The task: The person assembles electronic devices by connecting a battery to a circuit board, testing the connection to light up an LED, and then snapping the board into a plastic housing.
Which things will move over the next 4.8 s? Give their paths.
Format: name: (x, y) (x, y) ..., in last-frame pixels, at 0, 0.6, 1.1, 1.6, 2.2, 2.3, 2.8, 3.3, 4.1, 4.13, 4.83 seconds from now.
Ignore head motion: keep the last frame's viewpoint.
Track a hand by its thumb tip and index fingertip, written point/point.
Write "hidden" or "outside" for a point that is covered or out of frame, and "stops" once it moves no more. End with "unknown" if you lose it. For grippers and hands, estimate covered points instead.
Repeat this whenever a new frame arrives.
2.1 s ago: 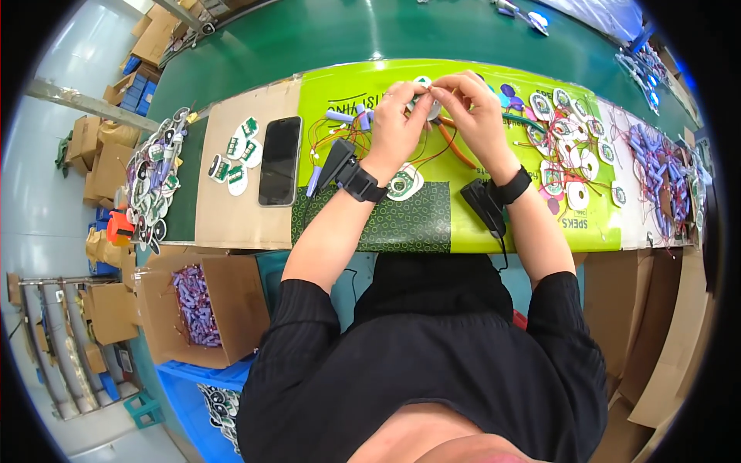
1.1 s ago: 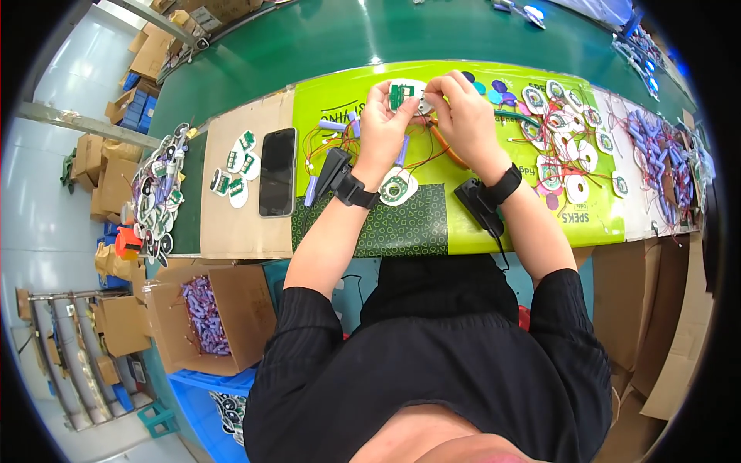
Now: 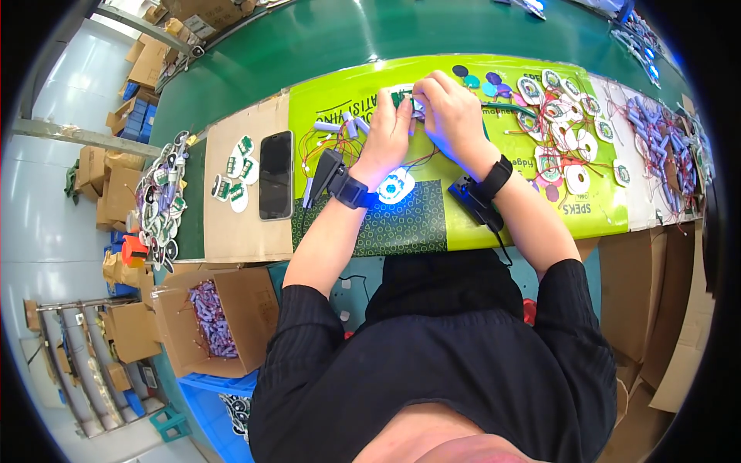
white plate with green circuit board: (404, 101) (395, 88) (380, 79) (373, 76) (371, 73) (371, 72) (372, 38) (372, 9) stops
white round LED module: (394, 185) (394, 185) (396, 186) (389, 193) (387, 143) (391, 134) (365, 53) (403, 22) (388, 26) stops
purple battery with wires: hidden (397, 144) (393, 133) (396, 130) hidden hidden hidden (384, 32) (362, 37) stops
purple battery with wires: hidden hidden hidden hidden hidden hidden hidden (362, 123) (362, 123) (360, 121) (412, 69)
left hand: (410, 100)/(407, 99) (393, 89)/(393, 94) (372, 80)/(376, 86) (366, 79)/(372, 81) (366, 76)/(369, 76) (365, 76)/(369, 75) (384, 85)/(367, 72) (425, 110)/(419, 92) (344, 95)/(335, 96) (334, 96)/(325, 98) (386, 116)/(375, 105)
right hand: (423, 95)/(421, 93) (422, 89)/(428, 86) (408, 186)/(397, 159) (418, 159)/(418, 161) (415, 130)/(424, 128) (422, 118)/(428, 117) (391, 35)/(389, 33) (419, 1)/(421, 1) (376, 132)/(382, 114) (375, 133)/(381, 117) (420, 61)/(426, 56)

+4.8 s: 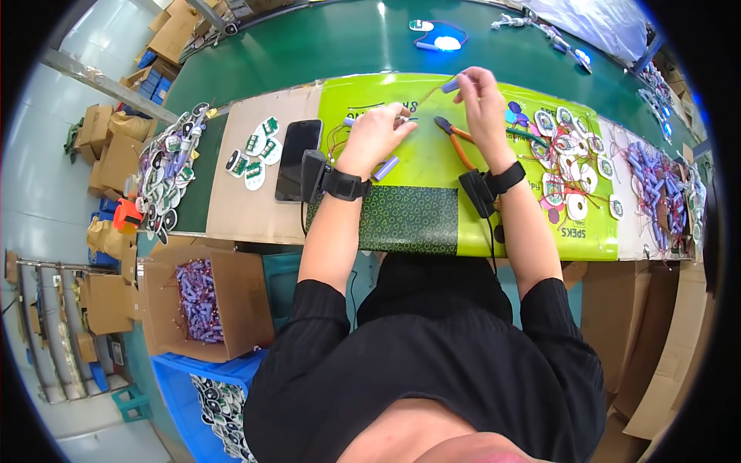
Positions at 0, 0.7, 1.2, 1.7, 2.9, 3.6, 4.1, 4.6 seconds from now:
purple battery with wires: (453, 84) (427, 114) (425, 136) (429, 134) (449, 138) (451, 142) hidden hidden
white plate with green circuit board: (269, 127) (269, 127) (269, 127) hidden (412, 89) (412, 93) (416, 90) (424, 87)
left hand: (415, 123)/(405, 112) (415, 103)/(416, 102) (427, 116)/(423, 120) (303, 96)/(297, 96) (429, 98)/(408, 74) (417, 100)/(401, 76) (403, 89)/(408, 89) (414, 90)/(418, 84)
right hand: (457, 79)/(462, 76) (433, 96)/(438, 98) (432, 97)/(428, 92) (434, 96)/(428, 93) (432, 103)/(433, 100) (429, 102)/(428, 102) (430, 103)/(433, 100) (432, 103)/(436, 103)

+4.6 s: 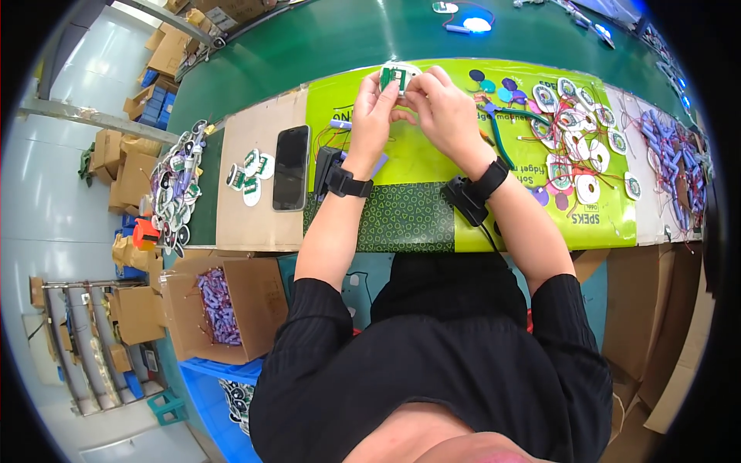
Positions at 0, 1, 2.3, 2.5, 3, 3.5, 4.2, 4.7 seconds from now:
purple battery with wires: hidden hidden (429, 126) (422, 117) (404, 101) (407, 101) (409, 108) (410, 107)
white plate with green circuit board: (397, 79) (403, 81) (378, 77) (379, 74) (378, 73) (383, 74) stops
white round LED module: (632, 185) (632, 185) (632, 185) (632, 185) (632, 185) (632, 185) (643, 161) (651, 136)
left hand: (391, 83)/(396, 75) (403, 90)/(405, 79) (370, 82)/(375, 79) (368, 80)/(372, 76) (367, 80)/(369, 76) (370, 81)/(372, 76) (376, 80)/(377, 74) (377, 80)/(379, 73)
right hand: (412, 93)/(417, 92) (413, 93)/(418, 91) (422, 131)/(429, 104) (417, 119)/(419, 103) (539, 84)/(536, 81) (550, 89)/(549, 88) (619, 195)/(622, 192) (658, 107)/(653, 107)

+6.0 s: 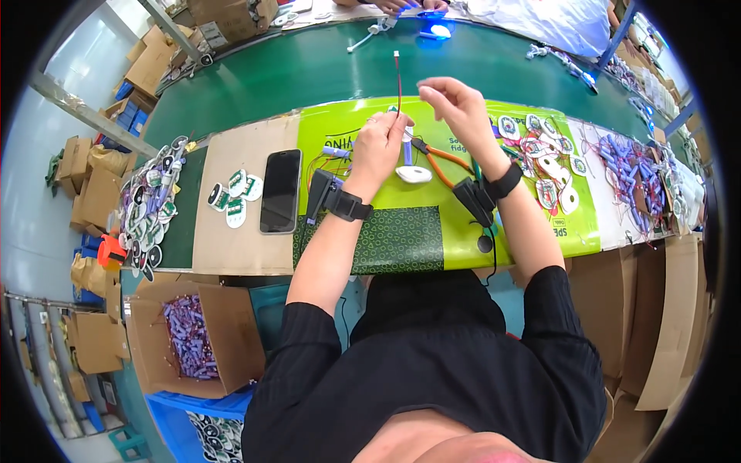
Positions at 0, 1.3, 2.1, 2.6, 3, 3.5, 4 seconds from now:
white plate with green circuit board: (394, 118) (389, 113) (396, 116) (391, 122) (368, 114) (357, 108) (365, 117)
white round LED module: (413, 175) (411, 187) (411, 187) (411, 187) (411, 187) (421, 135) (444, 81)
left hand: (404, 118)/(406, 124) (401, 118)/(401, 114) (400, 120)/(395, 113) (400, 124)/(387, 118) (373, 114)/(365, 113) (356, 107)/(350, 106) (373, 114)/(364, 115)
right hand: (421, 96)/(419, 94) (412, 118)/(414, 115) (416, 116)/(416, 115) (407, 122)/(411, 121) (402, 175)/(417, 151) (427, 146)/(420, 124) (387, 116)/(387, 109)

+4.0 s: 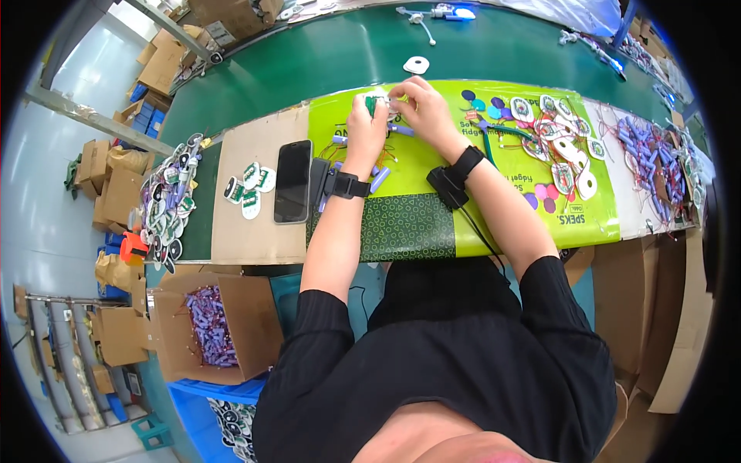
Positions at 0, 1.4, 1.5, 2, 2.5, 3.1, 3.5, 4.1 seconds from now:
white plate with green circuit board: (375, 104) (393, 112) (396, 111) (398, 111) (399, 110) (396, 100) (392, 93) (373, 87)
left hand: (382, 101)/(374, 103) (397, 107)/(385, 113) (399, 108)/(387, 113) (392, 106)/(393, 114) (396, 106)/(390, 113) (394, 96)/(389, 106) (389, 93)/(384, 97) (376, 91)/(373, 94)
right hand: (396, 103)/(396, 95) (404, 103)/(406, 102) (406, 104)/(408, 102) (409, 101)/(411, 101) (409, 103)/(409, 100) (408, 93)/(407, 93) (402, 85)/(403, 84) (384, 80)/(387, 79)

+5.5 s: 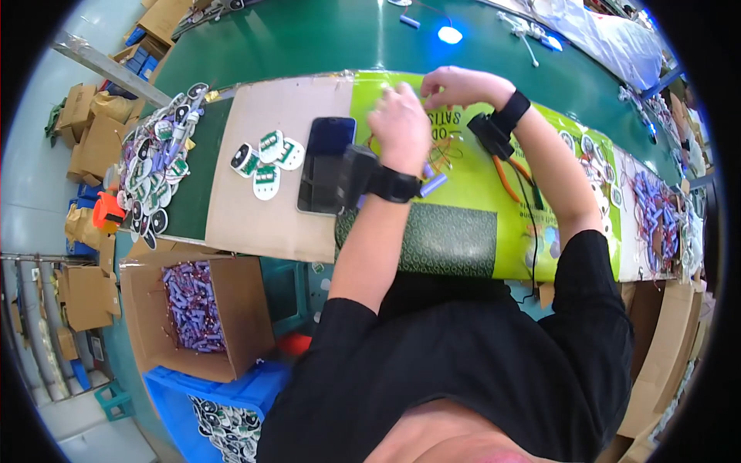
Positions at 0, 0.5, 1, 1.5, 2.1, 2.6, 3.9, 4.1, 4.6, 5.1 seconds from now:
purple battery with wires: hidden (424, 136) (424, 136) (500, 136) (486, 144) (477, 148) (465, 148) (467, 149) hidden hidden
white plate with green circuit board: (244, 160) (244, 160) (244, 160) (244, 160) (244, 160) (235, 148) (480, 104) (477, 107) (477, 107) (483, 107)
left hand: (412, 103)/(408, 101) (392, 113)/(388, 112) (413, 139)/(424, 128) (425, 139)/(418, 136) (336, 84)/(322, 86) (249, 147)/(220, 151) (468, 109)/(471, 97) (470, 115)/(468, 100) (467, 115)/(462, 94) (473, 117)/(466, 99)
right hand: (427, 99)/(429, 90) (448, 142)/(442, 135) (447, 147)/(441, 138) (530, 96)/(512, 90) (505, 111)/(496, 105) (481, 123)/(473, 118) (474, 115)/(473, 112) (477, 116)/(477, 114) (482, 120)/(485, 121) (487, 117)/(489, 117)

